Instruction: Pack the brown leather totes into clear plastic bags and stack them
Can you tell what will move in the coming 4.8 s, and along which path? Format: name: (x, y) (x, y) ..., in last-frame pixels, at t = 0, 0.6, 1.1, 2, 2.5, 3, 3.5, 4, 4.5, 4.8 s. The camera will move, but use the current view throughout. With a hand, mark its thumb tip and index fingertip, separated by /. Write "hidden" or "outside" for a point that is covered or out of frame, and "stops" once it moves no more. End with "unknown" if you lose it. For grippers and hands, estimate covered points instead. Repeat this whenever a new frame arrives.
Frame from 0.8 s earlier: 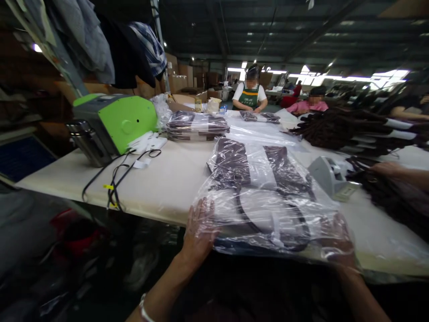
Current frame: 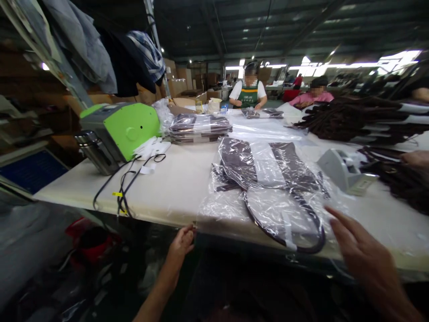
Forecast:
clear plastic bag: (268, 192) (270, 195) (282, 187) (272, 191) (270, 190) (268, 187) (268, 190) (273, 189) stops
left hand: (191, 233)/(192, 230) (204, 227)/(204, 237) (245, 166)/(244, 176) (249, 174)/(245, 175) (250, 176)/(246, 178) stops

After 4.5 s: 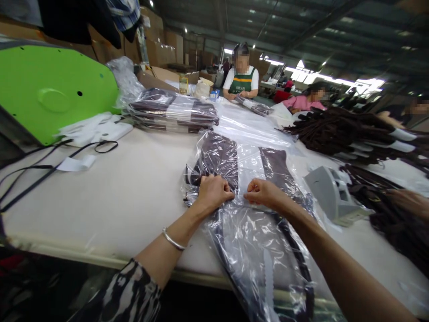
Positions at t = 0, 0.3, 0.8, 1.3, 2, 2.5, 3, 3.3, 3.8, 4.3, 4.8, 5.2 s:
bundle of brown leather totes with white paper band: (251, 181) (251, 181) (251, 181) (251, 181) (250, 176) (255, 185) (257, 188) (255, 186) (255, 186) (253, 188) (246, 180) (242, 173)
clear plastic bag: (253, 206) (254, 206) (250, 205) (253, 208) (242, 198) (252, 208) (251, 206) (250, 206) (250, 210) (248, 204) (239, 191) (236, 184)
left hand: (231, 194)/(228, 195) (232, 195)/(227, 194) (232, 195)/(227, 193) (225, 186)/(221, 180) (208, 149)/(206, 133) (215, 263)/(218, 247) (242, 261)/(249, 241) (233, 233)/(243, 220) (233, 241)/(231, 238) (201, 318)/(214, 266) (186, 239)/(192, 235) (181, 212)/(178, 220)
right hand: (245, 198)/(249, 195) (247, 199)/(259, 203) (250, 197)/(263, 201) (276, 195)/(285, 194) (289, 206)/(289, 208) (270, 292)/(264, 291) outside outside outside outside/(274, 280) (251, 200)/(250, 206) (235, 176)/(236, 181)

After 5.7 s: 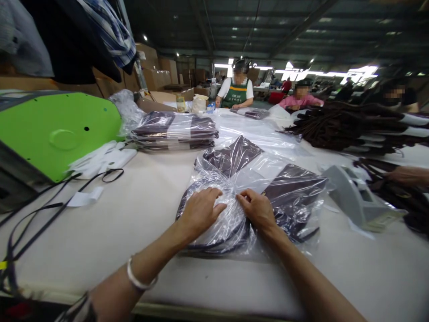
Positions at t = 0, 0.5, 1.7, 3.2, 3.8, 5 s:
left hand: (222, 205)/(222, 198) (232, 190)/(233, 192) (231, 184)/(231, 187) (231, 186)/(232, 187) (232, 187)/(232, 187) (235, 185)/(231, 187)
right hand: (239, 196)/(240, 200) (238, 194)/(240, 198) (397, 197)/(396, 205) (243, 209)/(247, 212) (235, 196)/(241, 190) (383, 197)/(386, 199)

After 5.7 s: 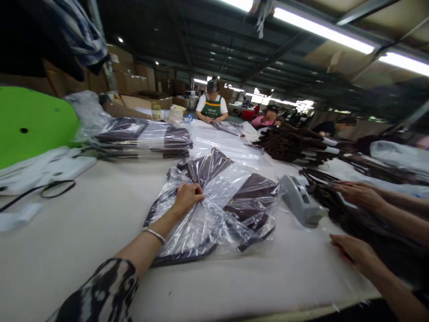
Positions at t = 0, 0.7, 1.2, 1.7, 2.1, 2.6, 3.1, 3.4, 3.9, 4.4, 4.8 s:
bundle of brown leather totes with white paper band: (218, 194) (218, 194) (218, 194) (218, 194) (218, 194) (213, 193) (201, 199) (189, 201) stops
clear plastic bag: (212, 206) (212, 203) (214, 203) (215, 200) (214, 203) (208, 203) (207, 208) (199, 219) (191, 225) (188, 220) (190, 214)
left hand: (203, 195)/(202, 195) (200, 193)/(202, 193) (197, 192)/(201, 187) (194, 192)/(201, 187) (201, 197)/(206, 190) (251, 233)/(258, 222) (174, 251)/(195, 248) (161, 302)/(196, 271) (266, 270)/(275, 250) (260, 267)/(269, 248) (258, 259)/(264, 247)
right hand: (319, 224)/(329, 232) (204, 199)/(208, 199) (204, 199)/(211, 192) (201, 202)/(207, 173) (206, 198)/(213, 174) (265, 185)/(267, 180) (290, 216)/(280, 219) (298, 291)/(285, 268) (287, 278)/(279, 265) (272, 254)/(275, 259) (267, 252)/(270, 253)

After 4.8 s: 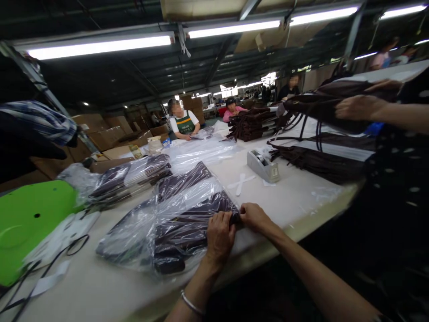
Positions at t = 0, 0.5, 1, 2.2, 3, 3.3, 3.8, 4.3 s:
clear plastic bag: (171, 216) (168, 214) (168, 215) (171, 210) (166, 219) (163, 220) (160, 224) (160, 224)
right hand: (240, 216)/(241, 216) (231, 206)/(235, 207) (229, 212)/(233, 206) (266, 154)/(269, 158) (235, 202)/(239, 208) (227, 209)/(233, 218) (226, 216)/(237, 222) (225, 229)/(232, 220)

